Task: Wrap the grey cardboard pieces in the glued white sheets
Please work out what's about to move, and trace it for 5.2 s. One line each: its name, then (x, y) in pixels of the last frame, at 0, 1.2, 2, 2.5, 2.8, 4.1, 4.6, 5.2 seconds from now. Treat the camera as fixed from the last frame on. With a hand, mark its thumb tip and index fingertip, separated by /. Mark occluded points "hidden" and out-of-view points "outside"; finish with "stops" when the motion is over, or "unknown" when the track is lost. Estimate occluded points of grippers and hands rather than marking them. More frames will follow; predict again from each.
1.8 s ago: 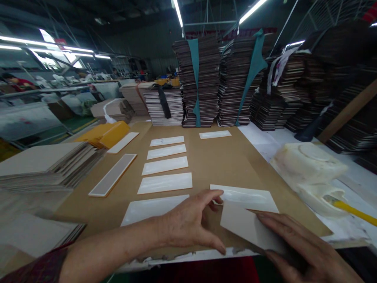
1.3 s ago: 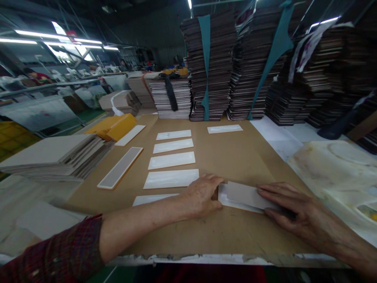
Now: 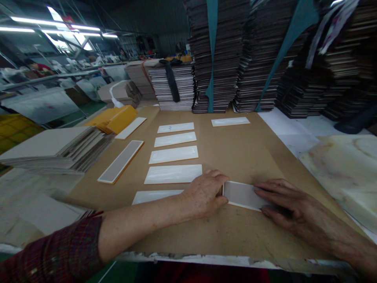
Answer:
grey cardboard strip: (250, 197) (259, 197) (258, 197) (258, 197) (258, 197) (270, 226) (187, 187) (106, 149)
glued white sheet: (250, 198) (250, 198) (250, 198) (250, 198) (250, 198) (270, 227) (187, 187) (109, 150)
left hand: (226, 201)/(229, 187) (224, 197)/(229, 191) (223, 197)/(229, 191) (224, 197)/(229, 191) (224, 197)/(229, 191) (232, 230)/(247, 220) (231, 250)/(237, 254) (101, 163)/(105, 156)
right hand: (266, 205)/(252, 191) (292, 212)/(282, 193) (291, 212)/(279, 193) (293, 214)/(279, 193) (289, 219)/(281, 193) (302, 274)/(296, 232) unknown

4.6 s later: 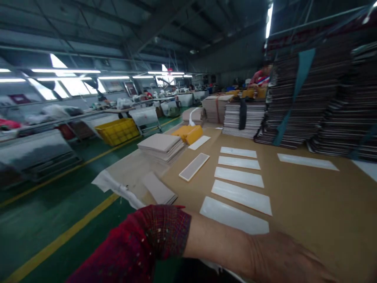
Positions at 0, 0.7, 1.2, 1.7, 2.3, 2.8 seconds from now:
grey cardboard strip: (260, 209) (195, 154) (191, 165) (198, 164) (194, 165) (194, 165)
glued white sheet: (259, 209) (195, 155) (191, 166) (198, 165) (194, 166) (194, 166)
glued white sheet: (307, 162) (307, 162) (307, 162) (307, 162) (299, 159) (299, 161)
left hand: outside (186, 162)/(188, 157) (193, 158)/(192, 163) (202, 170)/(195, 161) (178, 175)/(180, 162) (166, 187)/(168, 175)

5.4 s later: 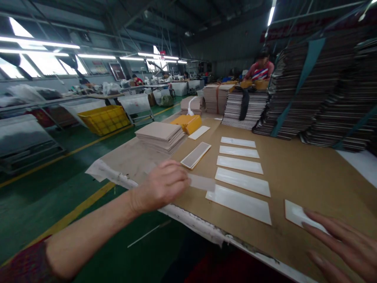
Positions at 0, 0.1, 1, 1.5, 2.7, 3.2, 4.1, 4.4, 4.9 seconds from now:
grey cardboard strip: (194, 182) (221, 203) outside outside (341, 229) (332, 227) (328, 225) (328, 226) (334, 228)
left hand: (185, 187)/(189, 186) (219, 212)/(220, 210) (285, 278)/(295, 256) outside/(323, 260) (287, 217)/(285, 205) (290, 217)/(284, 208) (293, 215)/(283, 209) (289, 212)/(281, 207) (288, 211)/(287, 209)

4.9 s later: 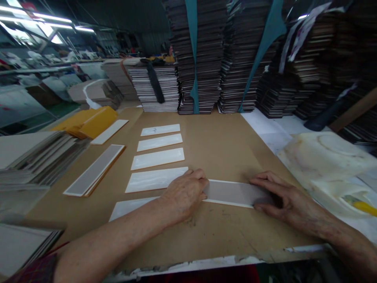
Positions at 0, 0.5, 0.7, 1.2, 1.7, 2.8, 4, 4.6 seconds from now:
left hand: (204, 195)/(204, 193) (204, 194)/(206, 192) (204, 193)/(206, 192) (204, 194)/(206, 191) (204, 198)/(209, 198) (201, 202)/(210, 187) (200, 200)/(210, 184) (201, 201)/(208, 184)
right hand: (257, 203)/(247, 183) (259, 203)/(250, 189) (260, 203)/(250, 190) (261, 204)/(249, 190) (245, 215)/(245, 192) (231, 198)/(223, 184) (218, 196)/(216, 200) (219, 197)/(219, 204)

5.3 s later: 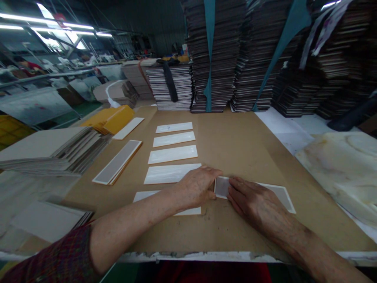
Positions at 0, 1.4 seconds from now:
left hand: (214, 197)/(221, 180) (221, 198)/(223, 190)
right hand: (233, 195)/(231, 197) (273, 209)/(272, 188)

